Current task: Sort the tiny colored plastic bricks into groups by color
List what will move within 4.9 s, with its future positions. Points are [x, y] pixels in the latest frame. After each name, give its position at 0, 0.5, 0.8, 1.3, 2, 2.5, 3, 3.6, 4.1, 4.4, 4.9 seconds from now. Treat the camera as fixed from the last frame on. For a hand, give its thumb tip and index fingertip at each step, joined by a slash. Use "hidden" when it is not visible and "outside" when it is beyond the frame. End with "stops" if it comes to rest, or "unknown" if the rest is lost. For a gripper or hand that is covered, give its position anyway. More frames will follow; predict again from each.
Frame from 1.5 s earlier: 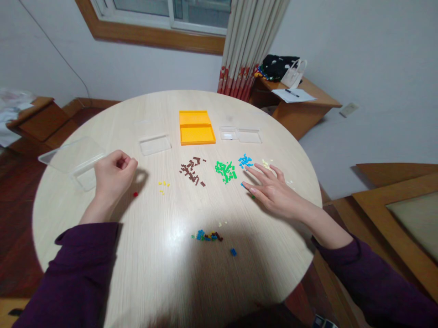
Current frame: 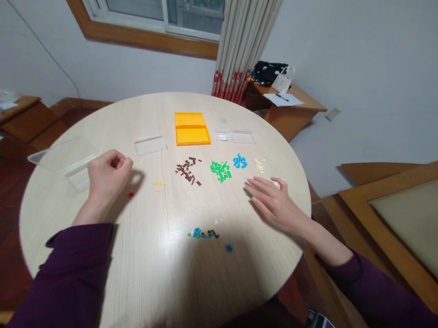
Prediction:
small green brick: [247, 194] [246, 192] [246, 191] [238, 182] [235, 179] stops
pale yellow bricks: [218, 221] [218, 221] [218, 221] [218, 221] hidden hidden [256, 177] hidden hidden hidden hidden
blue brick cluster: [229, 248] [229, 248] [229, 248] [229, 248] [229, 248] [229, 248] [229, 248] [229, 248] [229, 241] [238, 194] [242, 166]
right hand: [253, 197]/[242, 190] [246, 197]/[234, 182] [252, 208]/[240, 195] [244, 198]/[235, 190] [231, 238]/[210, 226] [256, 188]/[247, 180] [258, 182]/[253, 189] [261, 203]/[248, 196] [247, 251]/[224, 242] [250, 205]/[235, 197] [251, 172]/[239, 168]

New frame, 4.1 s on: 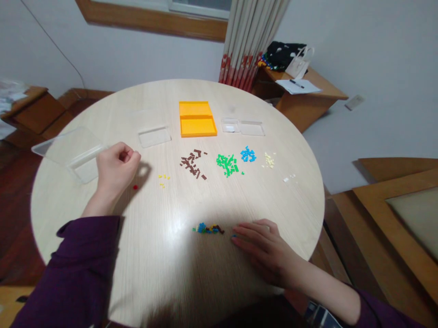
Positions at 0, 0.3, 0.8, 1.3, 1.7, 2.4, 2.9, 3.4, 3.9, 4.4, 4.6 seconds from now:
blue brick cluster: [234, 238] [245, 189] [250, 160] hidden hidden hidden hidden hidden hidden hidden hidden
brown bricks: [221, 231] [221, 231] [221, 231] [220, 227] [222, 222] [204, 176] [203, 174] hidden hidden hidden hidden
right hand: [252, 248]/[229, 238] [258, 201]/[241, 192] [260, 166]/[246, 162] [238, 234]/[219, 230] [241, 232]/[222, 226] [203, 185]/[198, 177] [209, 168]/[199, 164] [226, 225]/[212, 222] [238, 231]/[216, 225] [241, 236]/[220, 233] [236, 236]/[214, 231]

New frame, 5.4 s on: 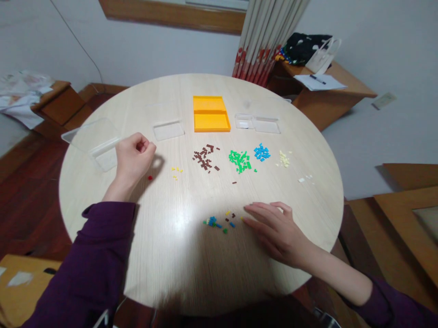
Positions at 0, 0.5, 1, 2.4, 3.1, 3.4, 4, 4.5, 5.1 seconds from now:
small yellow brick: [228, 213] [228, 213] [233, 213] [195, 186] [190, 173] [190, 173] [178, 172] hidden hidden
small yellow brick: [242, 220] [240, 217] [238, 214] [193, 170] [179, 172] hidden hidden hidden hidden
right hand: [262, 230]/[242, 221] [249, 217]/[230, 211] [257, 221]/[236, 209] [203, 197]/[196, 191] [192, 165]/[190, 168] [215, 185]/[211, 186] [193, 182]/[180, 179] [229, 209]/[215, 211] [232, 210]/[215, 207]

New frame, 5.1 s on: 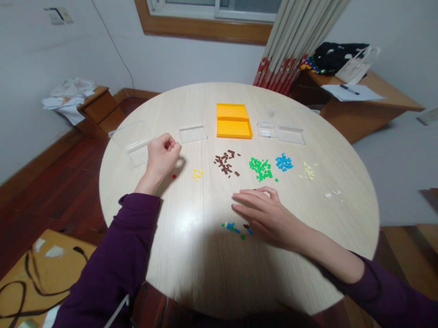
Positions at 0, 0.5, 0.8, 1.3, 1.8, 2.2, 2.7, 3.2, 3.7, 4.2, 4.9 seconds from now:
small blue brick: hidden hidden hidden [231, 217] [242, 213] [247, 198] [266, 210] [268, 200] [284, 178] hidden hidden
right hand: [250, 217]/[234, 211] [250, 217]/[237, 212] [249, 217]/[232, 212] [248, 224]/[230, 221] [255, 213]/[243, 214] [259, 202]/[247, 201] [282, 211]/[267, 212] [286, 211]/[267, 206] [296, 187]/[280, 184] [294, 191]/[276, 187] [283, 193]/[266, 189]

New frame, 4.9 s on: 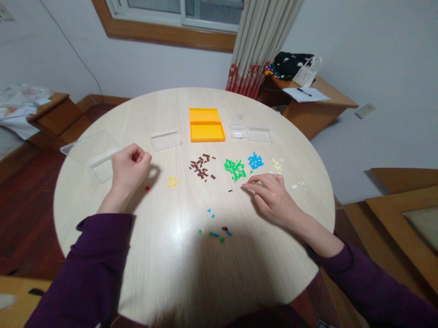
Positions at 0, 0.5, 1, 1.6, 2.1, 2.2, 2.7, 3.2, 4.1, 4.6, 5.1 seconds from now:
flat brown brick: [230, 190] [216, 181] [214, 178] hidden hidden hidden hidden hidden hidden hidden hidden
dark brown brick pair: [224, 229] [224, 229] [224, 229] [217, 192] [209, 175] hidden hidden hidden hidden hidden hidden
small blue brick: [216, 235] [216, 235] [216, 235] [216, 235] [216, 235] [216, 235] [216, 235] [216, 235] [223, 220] [213, 213] hidden
right hand: [255, 191]/[241, 189] [227, 192]/[213, 191] [243, 232]/[222, 230] [232, 199]/[215, 194] [207, 167]/[206, 172] [209, 165]/[208, 171] [251, 236]/[229, 229] [244, 238]/[222, 230] [245, 230]/[223, 222] [230, 220]/[211, 211] [225, 225]/[211, 213]

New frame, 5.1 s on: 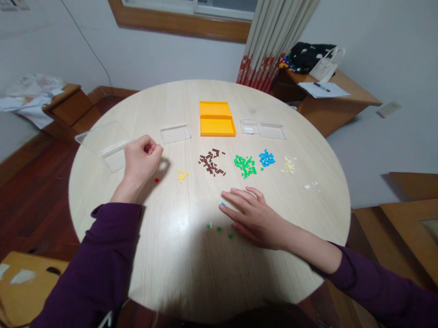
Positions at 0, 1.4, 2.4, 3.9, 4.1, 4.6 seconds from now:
small blue bricks: [224, 204] hidden [224, 207] hidden [271, 172] [265, 163]
right hand: [234, 221]/[219, 209] [227, 229]/[220, 208] [226, 230]/[221, 203] [270, 193]/[262, 182] [270, 183]/[262, 174] [259, 176]/[253, 168]

